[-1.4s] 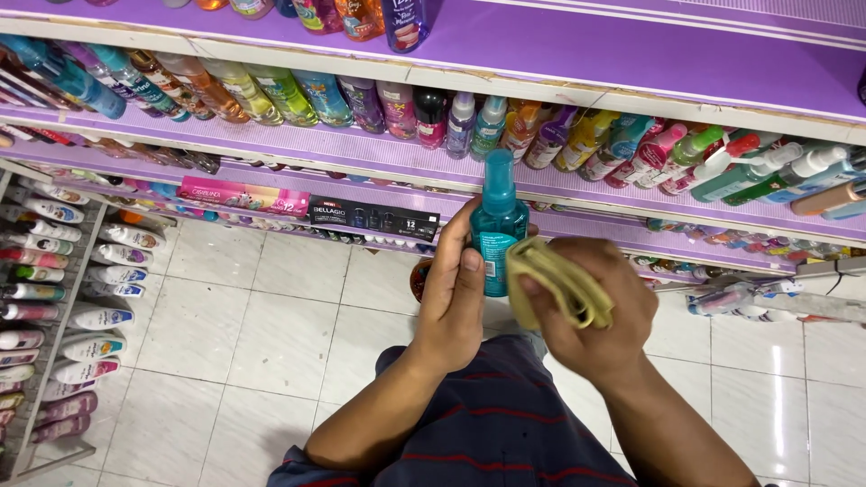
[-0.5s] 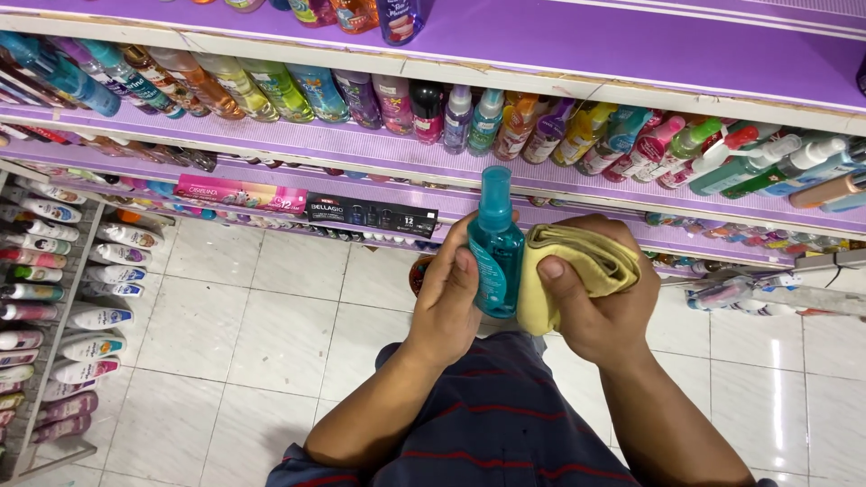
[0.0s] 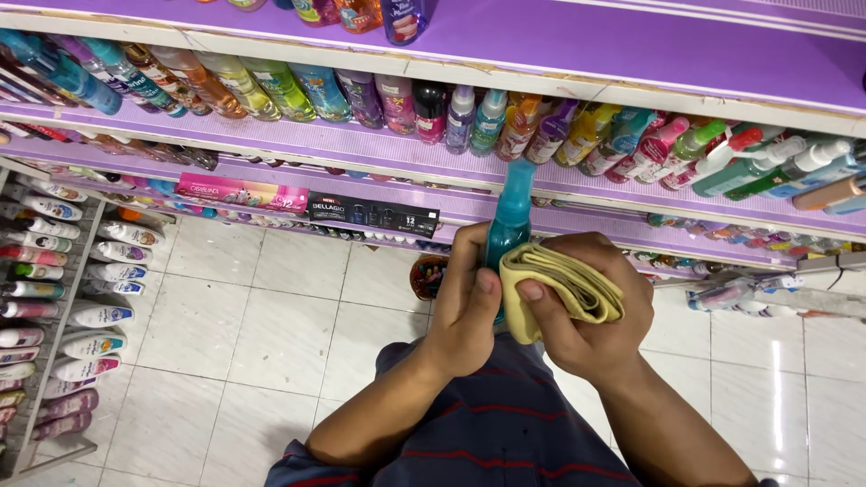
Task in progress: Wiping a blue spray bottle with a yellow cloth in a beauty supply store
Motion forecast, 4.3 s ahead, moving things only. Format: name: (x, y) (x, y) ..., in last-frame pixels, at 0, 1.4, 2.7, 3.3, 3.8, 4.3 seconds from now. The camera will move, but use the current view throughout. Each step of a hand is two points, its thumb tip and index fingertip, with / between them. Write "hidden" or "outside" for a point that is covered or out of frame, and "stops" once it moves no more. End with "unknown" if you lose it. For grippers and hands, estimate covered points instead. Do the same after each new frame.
blue spray bottle: (507, 241) (498, 245) (473, 238) (455, 231) (443, 226) (444, 226)
folded yellow cloth: (558, 287) (575, 253) (545, 287) (535, 299) (535, 290) (520, 305)
left hand: (486, 270)/(514, 238) (479, 262)/(506, 221) (455, 262)/(478, 229) (436, 250)/(472, 208) (426, 259)/(458, 189) (435, 266)/(459, 185)
right hand: (523, 280)/(547, 261) (550, 243)/(577, 229) (522, 281)/(536, 258) (510, 290)/(525, 269) (513, 282)/(538, 265) (495, 295)/(514, 277)

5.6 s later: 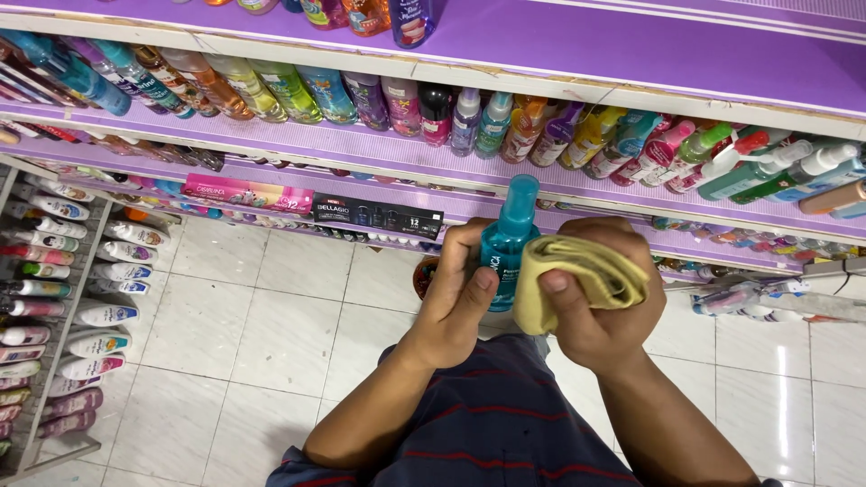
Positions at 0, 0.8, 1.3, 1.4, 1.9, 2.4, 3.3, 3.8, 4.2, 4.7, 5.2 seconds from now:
blue spray bottle: (509, 249) (505, 249) (503, 253) (501, 256) (486, 245) (477, 252) (515, 259) (479, 251) (503, 246) (506, 257) (490, 239)
folded yellow cloth: (576, 279) (553, 306) (564, 283) (571, 269) (551, 302) (540, 300) (589, 263) (532, 321) (554, 291) (577, 266) (547, 308)
left hand: (491, 273)/(504, 237) (479, 274)/(507, 226) (496, 283)/(531, 226) (492, 284)/(527, 226) (470, 270)/(486, 215) (455, 268)/(498, 227) (517, 279)/(529, 237) (452, 260)/(468, 229) (507, 283)/(531, 232) (502, 279)/(536, 245) (484, 267)/(518, 209)
right hand: (543, 273)/(563, 251) (523, 298)/(539, 277) (537, 275)/(547, 260) (549, 262)/(559, 247) (520, 297)/(542, 277) (526, 285)/(529, 268) (569, 237)/(568, 235) (512, 312)/(517, 280) (523, 282)/(540, 265) (561, 246)/(571, 235) (519, 305)/(534, 281)

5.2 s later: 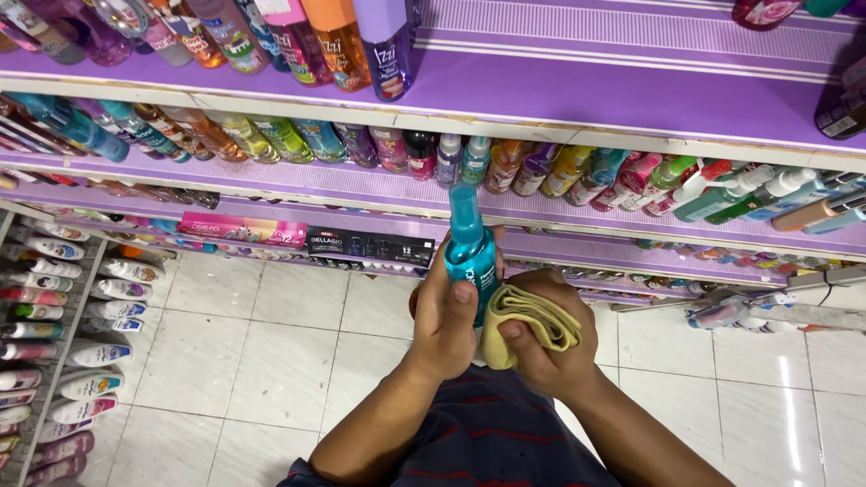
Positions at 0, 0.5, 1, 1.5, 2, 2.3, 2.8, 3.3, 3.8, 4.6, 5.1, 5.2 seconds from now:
blue spray bottle: (470, 258) (497, 245) (566, 246) (612, 190) (664, 156) (686, 164) (697, 154) (705, 172) (749, 208) (708, 220) (742, 214) (751, 214)
folded yellow cloth: (529, 322) (550, 303) (603, 289) (684, 265) (740, 273) (736, 270) (738, 288) (762, 286) (750, 287) (749, 251) (762, 278) (760, 282)
left hand: (463, 285)/(496, 228) (492, 269)/(509, 227) (583, 274)/(574, 223) (643, 221)/(633, 176) (712, 201)/(677, 140) (737, 212)/(708, 154) (753, 201)/(714, 148) (758, 239)/(650, 118) (761, 253)/(724, 186) (720, 250)/(688, 194) (749, 246)/(713, 206) (752, 236)/(737, 202)
right hand: (503, 320)/(516, 296) (529, 315)/(549, 261) (574, 299)/(588, 253) (648, 275)/(654, 233) (684, 278)/(712, 233) (697, 265)/(729, 219) (690, 277)/(738, 238) (723, 284)/(756, 239) (706, 289)/(739, 241) (747, 241)/(730, 204) (731, 284)/(747, 237) (723, 284)/(749, 235)

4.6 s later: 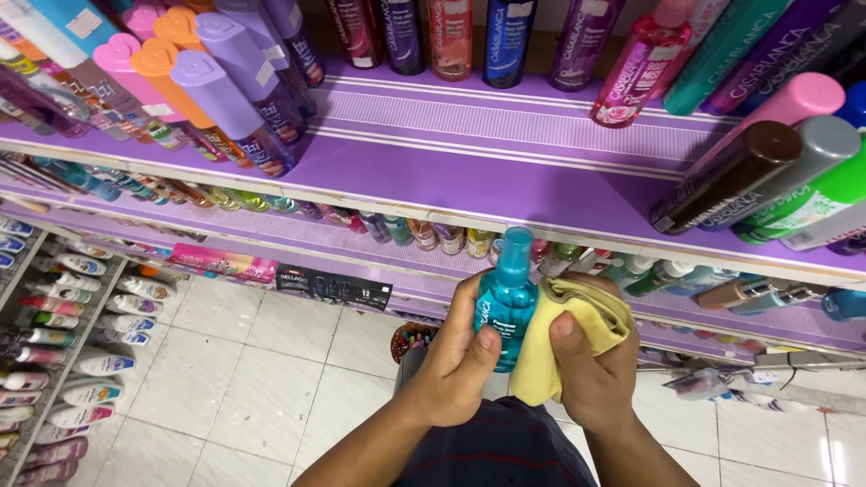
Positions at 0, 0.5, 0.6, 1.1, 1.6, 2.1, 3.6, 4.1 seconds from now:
blue spray bottle: (506, 303) (521, 302) (530, 303) (518, 298) (505, 304) (505, 313) (487, 295) (501, 295)
folded yellow cloth: (571, 330) (575, 357) (572, 360) (573, 346) (555, 362) (574, 339) (539, 344) (540, 349)
left hand: (494, 333)/(509, 276) (504, 334)/(516, 290) (506, 325)/(538, 288) (507, 329)/(527, 279) (482, 319)/(523, 291) (475, 322)/(521, 294) (468, 321)/(498, 274) (486, 321)/(511, 281)
right hand: (565, 321)/(564, 284) (548, 360)/(569, 317) (541, 360)/(570, 316) (545, 345)/(568, 313) (524, 356)/(549, 322) (557, 334)/(568, 298) (512, 340)/(537, 313) (516, 338)/(543, 314)

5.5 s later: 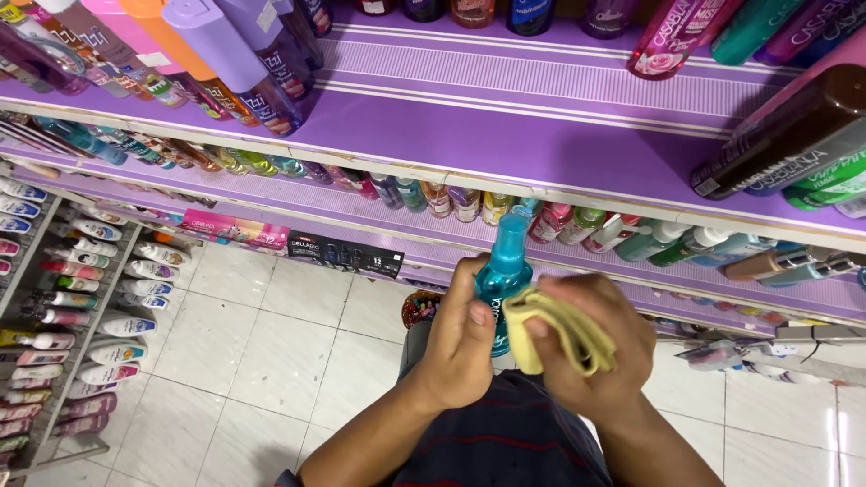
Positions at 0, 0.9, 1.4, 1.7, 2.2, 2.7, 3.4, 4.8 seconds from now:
blue spray bottle: (503, 287) (503, 292) (456, 252) (468, 247) (465, 247) (471, 252) (460, 255) (440, 246)
folded yellow cloth: (558, 330) (575, 322) (534, 363) (525, 373) (541, 361) (529, 376) (555, 356) (521, 280)
left hand: (481, 305)/(515, 275) (511, 317)/(520, 271) (426, 260)/(479, 224) (434, 255)/(490, 225) (433, 254)/(488, 219) (440, 263)/(494, 219) (440, 277)/(491, 237) (431, 274)/(445, 223)
right hand: (524, 321)/(545, 287) (550, 315)/(569, 276) (501, 351)/(532, 321) (515, 338)/(525, 336) (525, 326)/(541, 331) (516, 341)/(526, 340) (515, 324)/(549, 317) (495, 278)/(516, 238)

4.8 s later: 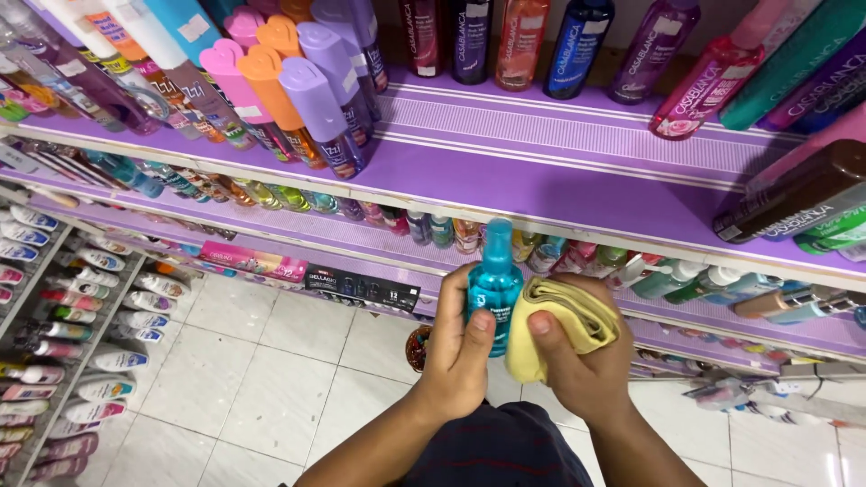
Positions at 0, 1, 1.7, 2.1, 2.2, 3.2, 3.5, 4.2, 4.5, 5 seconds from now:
blue spray bottle: (494, 291) (433, 319) (461, 344) (448, 344) (429, 339) (427, 358) (426, 355) (434, 354) (419, 368) (416, 364)
folded yellow cloth: (560, 323) (485, 380) (512, 372) (522, 368) (501, 396) (485, 430) (490, 401) (468, 425) (493, 409) (472, 434)
left hand: (489, 316)/(496, 270) (418, 340)/(441, 297) (454, 371)/(467, 323) (428, 360)/(460, 321) (411, 355)/(446, 316) (400, 374)/(443, 344) (401, 375)/(442, 331) (398, 394)/(461, 344) (389, 393)/(452, 349) (385, 399)/(455, 339)
right hand: (537, 320)/(554, 284) (459, 385)/(491, 333) (496, 362)/(507, 326) (492, 359)/(585, 324) (465, 385)/(502, 346) (451, 415)/(468, 386) (461, 383)/(479, 351) (443, 404)/(459, 378) (466, 394)/(481, 370) (440, 413)/(456, 390)

